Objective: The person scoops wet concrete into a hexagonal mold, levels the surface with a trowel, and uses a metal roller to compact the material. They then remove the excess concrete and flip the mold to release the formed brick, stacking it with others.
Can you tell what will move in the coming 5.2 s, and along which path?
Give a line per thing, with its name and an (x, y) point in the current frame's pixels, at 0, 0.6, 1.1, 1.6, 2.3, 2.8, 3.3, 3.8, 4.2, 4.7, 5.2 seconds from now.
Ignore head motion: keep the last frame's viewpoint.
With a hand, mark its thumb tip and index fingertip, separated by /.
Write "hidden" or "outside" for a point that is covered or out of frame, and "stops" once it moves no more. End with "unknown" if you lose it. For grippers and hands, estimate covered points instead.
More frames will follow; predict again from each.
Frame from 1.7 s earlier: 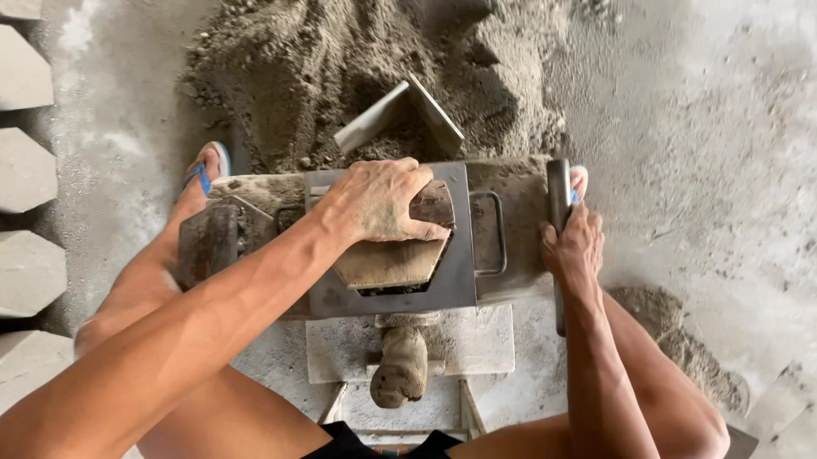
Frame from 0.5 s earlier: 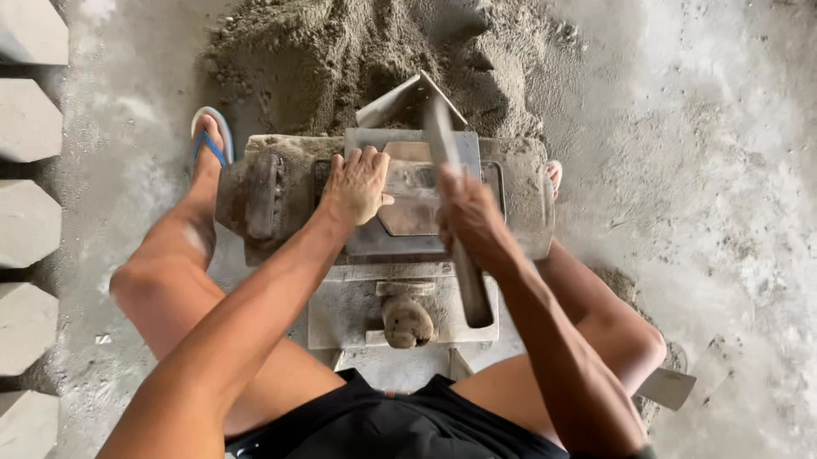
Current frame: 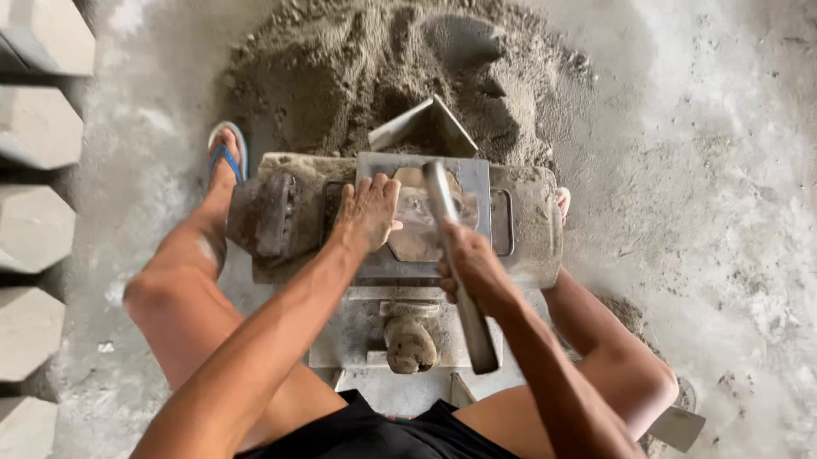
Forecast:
steel pipe roller: (460, 265) (472, 211) (470, 231) (452, 246) (460, 259) (497, 237) stops
wooden hexagonal press block: (425, 214) (417, 217) (416, 218) (417, 214) (425, 207) (431, 211) (428, 211) outside (153, 430) hidden hidden
left hand: (393, 219)/(389, 187) (391, 228)/(382, 197) (392, 229)/(384, 197) (390, 227)/(387, 192) (396, 224)/(391, 189) (444, 228)/(437, 187) (439, 227)/(427, 190) (49, 289)/outside (182, 413)/(149, 403) (250, 200)/(237, 173) (270, 151)/(265, 126)
right hand: (449, 207)/(437, 240) (471, 184)/(453, 204) (471, 205)/(453, 232) (450, 222)/(434, 249) (469, 238)/(451, 260) (518, 245)/(528, 236) (484, 229)/(477, 201) (54, 280)/(38, 242) (143, 400)/(126, 377) (304, 212)/(284, 185) (330, 184)/(316, 171)

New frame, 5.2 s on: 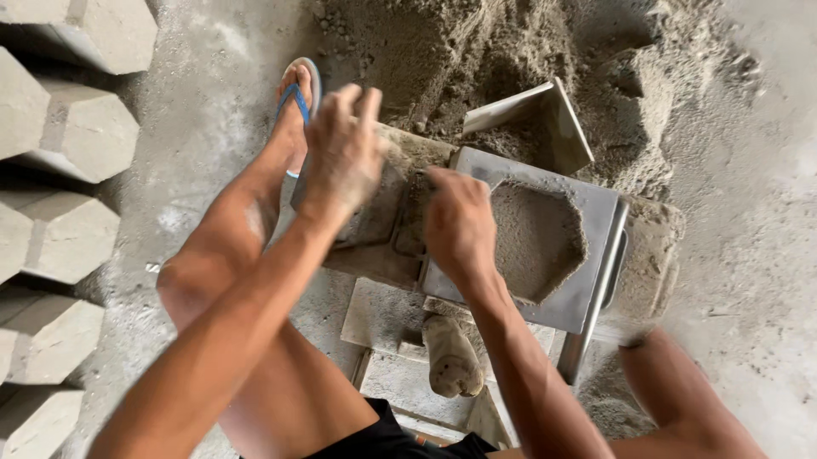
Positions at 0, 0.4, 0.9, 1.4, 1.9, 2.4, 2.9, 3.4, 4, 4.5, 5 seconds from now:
flat rectangular metal trowel: outside outside outside outside outside outside (587, 438) outside outside (815, 328) (561, 230)
left hand: (380, 133)/(384, 102) (329, 140)/(324, 102) (398, 157)/(390, 108) (511, 245)/(503, 196) (654, 333)/(664, 286) outside outside outside (728, 298)/(737, 276) (522, 229)/(533, 197) (431, 217)/(452, 179)
right hand: (443, 199)/(431, 179) (396, 201)/(377, 173) (594, 242)/(594, 215) (558, 232)/(589, 192) (816, 400)/outside outside (571, 426)/(554, 432) outside (803, 422)/outside (720, 317)/(732, 297) (558, 220)/(538, 208)

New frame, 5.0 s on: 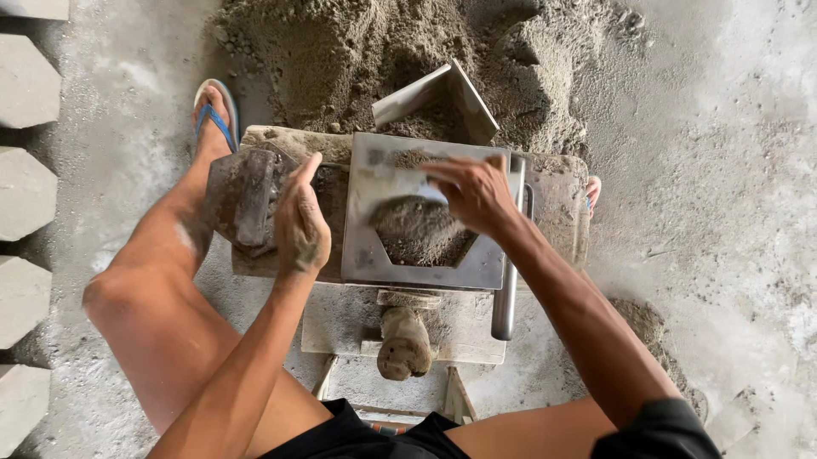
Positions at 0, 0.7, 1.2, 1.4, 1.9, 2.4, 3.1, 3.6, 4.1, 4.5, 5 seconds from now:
dark metal hexagonal press plate: (255, 199) (255, 199) (255, 199) (255, 199) (255, 199) (255, 199) (255, 199) (255, 199) (255, 199) (263, 193) (240, 158)
flat rectangular metal trowel: (428, 176) (442, 198) (474, 163) (482, 212) (402, 194) (498, 296) outside (731, 458) (703, 445) stops
left hand: (300, 187)/(319, 151) (368, 187)/(368, 154) (385, 184)/(383, 150) (377, 183)/(377, 149) (295, 223)/(304, 179) (393, 239)/(369, 199) (708, 288)/(712, 261) (769, 438)/(743, 426) (613, 256)/(601, 257) (255, 199)/(212, 186) (230, 166)/(202, 143)
right hand: (441, 173)/(422, 166) (453, 193)/(476, 163) (486, 168)/(492, 153) (488, 208)/(505, 202) (404, 206)/(424, 210) (502, 294)/(518, 296) (796, 381)/outside (743, 458)/(749, 452) (643, 280)/(638, 293) (286, 192)/(264, 171) (233, 146)/(214, 135)

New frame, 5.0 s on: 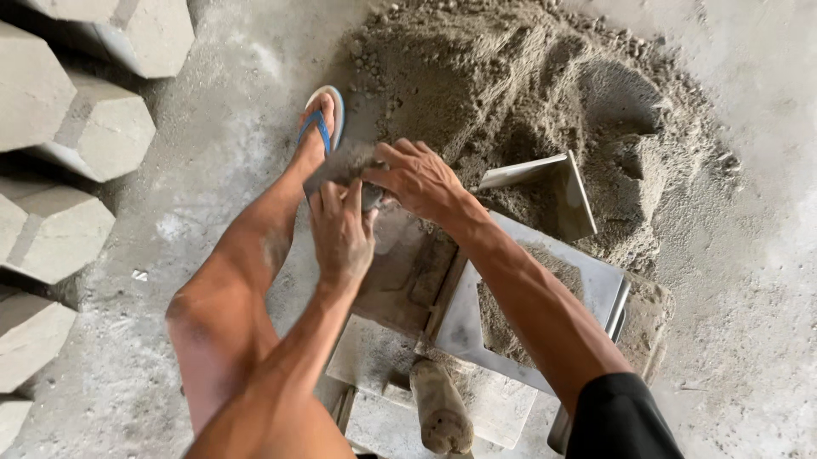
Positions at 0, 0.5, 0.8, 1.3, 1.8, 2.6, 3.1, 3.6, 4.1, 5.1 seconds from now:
steel pipe roller: (610, 325) (610, 325) (610, 325) (610, 325) (597, 365) (623, 361) (740, 356) (775, 370) (794, 366) (589, 368)
dark metal hexagonal press plate: (364, 191) (536, 290) (541, 306) (537, 304) (545, 306) (549, 319) stops
left hand: (377, 213)/(361, 186) (538, 317)/(566, 292) (555, 340)/(577, 317) (545, 329)/(566, 308) (595, 363)/(614, 303) (528, 386)/(536, 279) (520, 381)/(529, 285) (519, 383)/(525, 287) (544, 370)/(542, 267) (541, 363)/(541, 273)
right hand: (387, 196)/(375, 182) (572, 330)/(578, 296) (576, 347)/(582, 319) (569, 340)/(577, 313) (637, 401)/(630, 388) (645, 399)/(619, 403) (727, 432)/(713, 402) outside/(738, 425) outside (645, 385)/(607, 395)

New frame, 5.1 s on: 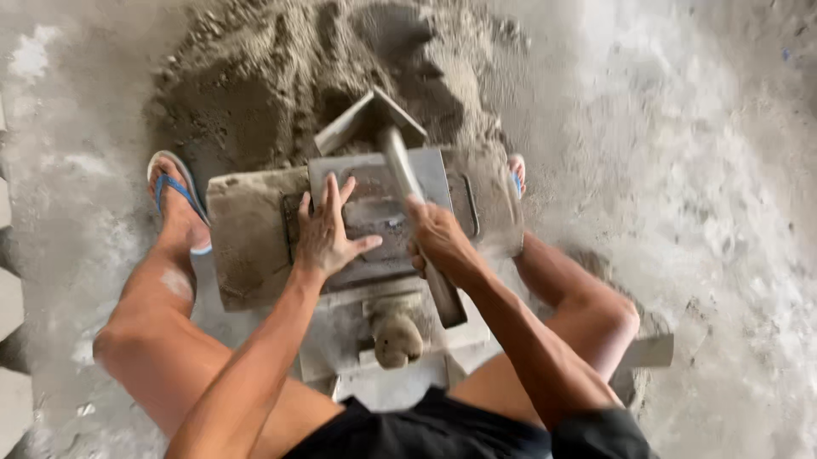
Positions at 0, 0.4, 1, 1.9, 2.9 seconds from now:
steel pipe roller: (421, 227) (392, 252) (411, 247) (387, 257) (410, 240)
left hand: (382, 244)/(333, 181) (373, 244)/(318, 192) (390, 260)/(357, 172) (379, 252)/(329, 189) (380, 253)/(330, 193)
right hand: (413, 202)/(409, 228) (403, 224)/(397, 236) (397, 228)/(403, 250) (375, 233)/(376, 261) (397, 228)/(399, 253)

